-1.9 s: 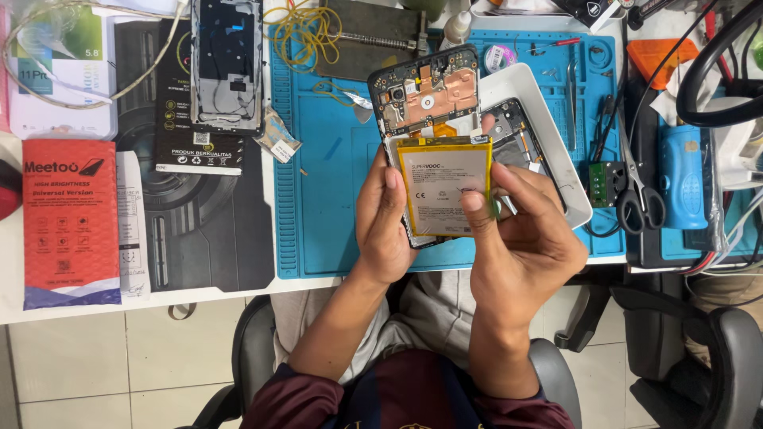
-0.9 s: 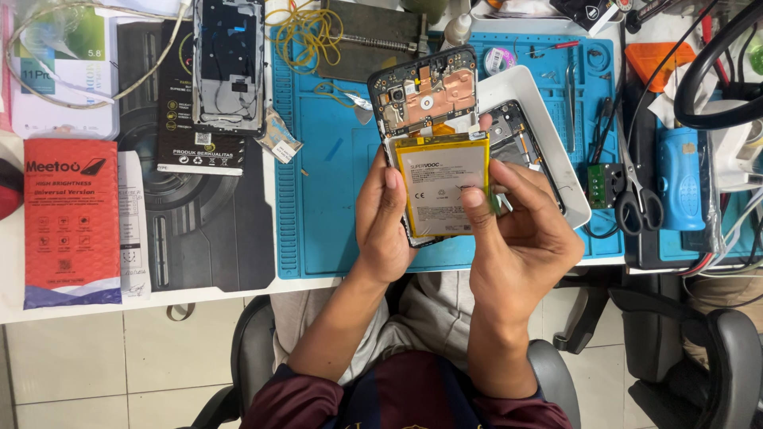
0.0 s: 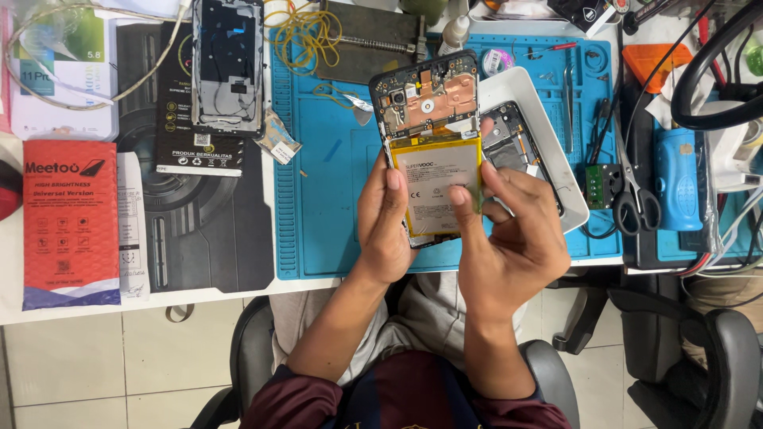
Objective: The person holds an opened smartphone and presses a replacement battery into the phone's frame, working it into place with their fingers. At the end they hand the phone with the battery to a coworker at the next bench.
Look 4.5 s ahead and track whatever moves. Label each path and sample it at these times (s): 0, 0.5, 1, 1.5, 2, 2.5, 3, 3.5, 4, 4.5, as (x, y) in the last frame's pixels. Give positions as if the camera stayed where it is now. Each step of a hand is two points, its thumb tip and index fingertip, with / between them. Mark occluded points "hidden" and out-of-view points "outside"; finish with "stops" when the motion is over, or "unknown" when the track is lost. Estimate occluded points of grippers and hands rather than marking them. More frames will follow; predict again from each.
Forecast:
opened smartphone with exposed circuit board: (433, 150) (437, 159) (431, 155) (472, 135) (457, 135) (450, 150) (469, 172) (425, 194) (425, 176) (450, 151)
yellow-edged phone battery: (440, 187) (442, 191) (436, 186) (467, 165) (454, 162) (447, 177) (460, 198) (422, 221) (425, 204) (447, 180)
left hand: (390, 170)/(436, 119) (397, 187)/(425, 139) (419, 180)/(417, 140) (457, 204)/(446, 180) (447, 201)/(446, 187) (416, 199)/(408, 212) (420, 199)/(421, 188) (395, 183)/(391, 183) (388, 167)/(387, 158) (424, 195)/(396, 224)
right hand: (456, 190)/(489, 166) (445, 195)/(484, 171) (487, 197)/(495, 165) (493, 184)/(507, 156) (473, 201)/(496, 150) (469, 212)/(486, 165) (491, 173)/(487, 162) (456, 200)/(447, 184) (452, 229)/(451, 209) (469, 225)/(471, 189)

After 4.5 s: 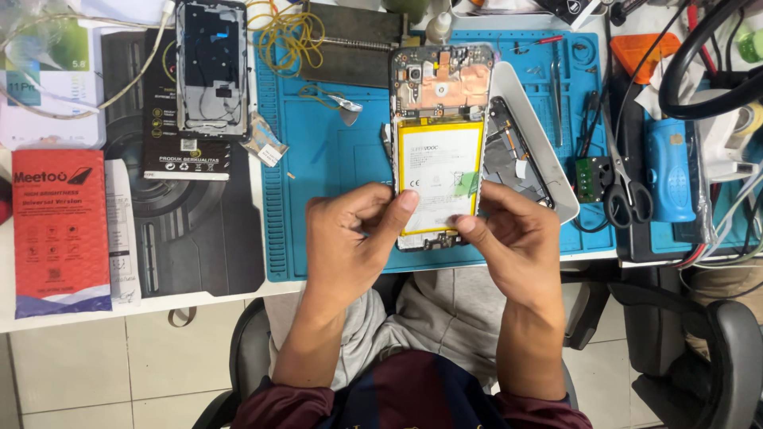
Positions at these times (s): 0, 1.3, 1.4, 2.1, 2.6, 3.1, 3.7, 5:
opened smartphone with exposed circuit board: (440, 149) (415, 221) (414, 224) (422, 222) (426, 224) (428, 228) stops
yellow-edged phone battery: (438, 178) (414, 239) (412, 243) (419, 243) (420, 246) (423, 244) hidden hidden
left hand: (414, 193)/(387, 223) (413, 216)/(391, 196) (412, 220)/(390, 199) (460, 228)/(432, 205) (459, 224)/(448, 207) (459, 229)/(455, 218) stops
right hand: (461, 222)/(463, 187) (455, 215)/(466, 181) (460, 224)/(475, 176) (456, 213)/(474, 197) (466, 209)/(481, 202) (466, 215)/(478, 212) (464, 226)/(470, 221) (464, 210)/(473, 209)

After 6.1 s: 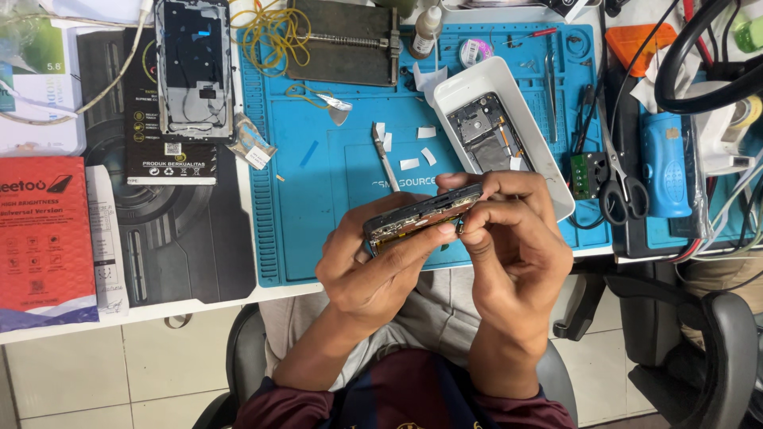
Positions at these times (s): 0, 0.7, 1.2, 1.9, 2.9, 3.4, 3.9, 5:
opened smartphone with exposed circuit board: (421, 231) (402, 218) (401, 219) (410, 223) (425, 229) (425, 225) (415, 225) (435, 270)
yellow-edged phone battery: hidden (406, 239) (404, 243) (409, 245) (419, 247) (421, 244) (414, 246) (457, 284)
left hand: (447, 233)/(448, 224) (430, 213)/(399, 197) (423, 207)/(399, 197) (436, 215)/(407, 212) (446, 224)/(427, 223) (433, 218)/(416, 219) (427, 219)/(354, 177) (394, 310)/(394, 246)
right hand: (458, 219)/(462, 226) (537, 167)/(551, 181) (586, 98)/(602, 118) (569, 156)/(596, 152) (459, 219)/(466, 196) (459, 210)/(466, 188) (442, 209)/(447, 188) (456, 255)/(439, 251)

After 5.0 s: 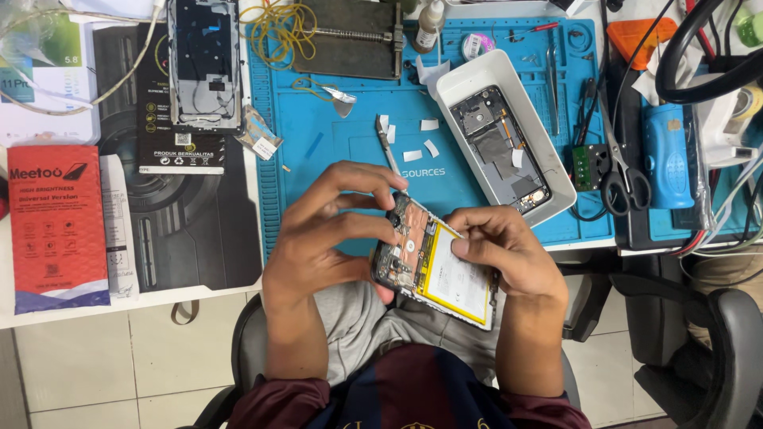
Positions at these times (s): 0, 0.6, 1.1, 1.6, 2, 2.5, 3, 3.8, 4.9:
opened smartphone with exposed circuit board: (438, 262) (436, 284) (431, 265) (433, 256) (431, 259) (430, 258) (435, 259) (445, 278) (447, 280)
yellow-edged phone battery: (459, 275) (461, 291) (456, 267) (451, 260) (448, 262) (447, 260) (453, 260) (468, 276) (472, 277)
left hand: (396, 298)/(396, 235) (406, 298)/(404, 252) (398, 252)/(404, 231) (416, 258)/(406, 230) (398, 251)/(406, 234) (405, 249)/(406, 230) (407, 254)/(410, 234) (396, 294)/(416, 279) (406, 280)/(426, 251)
right hand: (458, 248)/(443, 245) (450, 268)/(431, 257) (457, 305)/(425, 228) (457, 285)/(423, 237) (463, 274)/(430, 231) (457, 271)/(425, 231) (462, 278)/(432, 234) (447, 320)/(452, 235) (453, 318)/(458, 236)

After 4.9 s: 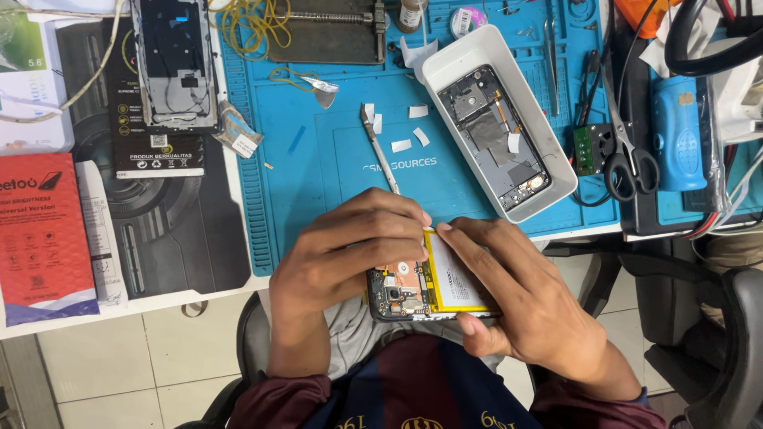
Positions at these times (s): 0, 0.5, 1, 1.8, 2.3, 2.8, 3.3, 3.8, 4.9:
opened smartphone with exposed circuit board: (441, 275) (440, 267) (447, 256) (444, 265) (468, 244) (465, 241) (468, 242) (451, 230) (451, 245)
yellow-edged phone battery: (467, 272) (464, 264) (469, 256) (470, 265) (496, 249) (495, 247) (498, 248) hidden (468, 245)
left hand: (399, 276)/(418, 248) (398, 249)/(387, 199) (419, 333)/(428, 281) (412, 336)/(412, 305) (408, 292)/(370, 166) (395, 280)/(365, 175) (398, 283)/(370, 185) (410, 242)/(396, 213) (414, 239)/(406, 216)
right hand: (448, 315)/(452, 229) (463, 306)/(443, 228) (459, 299)/(454, 215) (449, 309)/(457, 223) (463, 291)/(495, 198) (469, 288)/(505, 191) (469, 288)/(507, 192) (492, 237)/(440, 218) (465, 267)/(446, 218)

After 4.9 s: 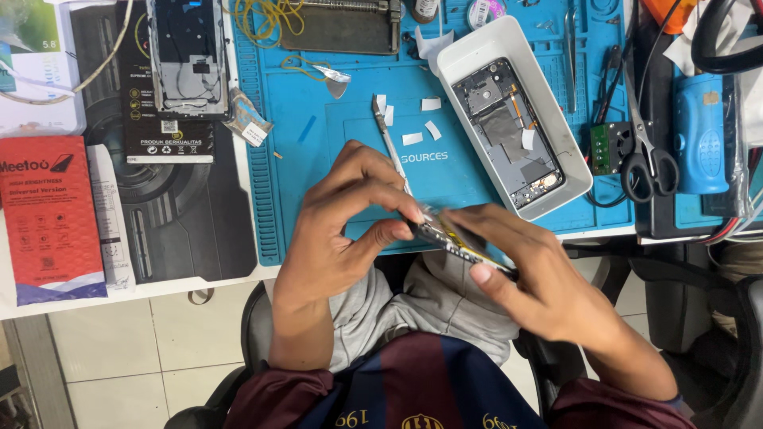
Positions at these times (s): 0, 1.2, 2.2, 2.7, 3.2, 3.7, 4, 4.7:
opened smartphone with exposed circuit board: (459, 242) (497, 239) (470, 286) (472, 281) (468, 292) (479, 334) (482, 340) (477, 339)
yellow-edged phone battery: (477, 243) (525, 257) (482, 312) (481, 307) (466, 315) (478, 366) (483, 376) (472, 367)
left hand: (422, 235)/(414, 211) (414, 243)/(414, 242) (427, 247)/(419, 243) (430, 249)/(437, 234) (431, 263)/(419, 246) (442, 279)/(427, 276) (439, 284)/(427, 283) (439, 300)/(435, 289)
right hand: (473, 265)/(454, 215) (478, 259)/(556, 207) (479, 252)/(476, 243) (491, 240)/(480, 232) (493, 258)/(495, 235) (476, 278)/(470, 273) (481, 281)/(473, 284) (482, 291)/(478, 289)

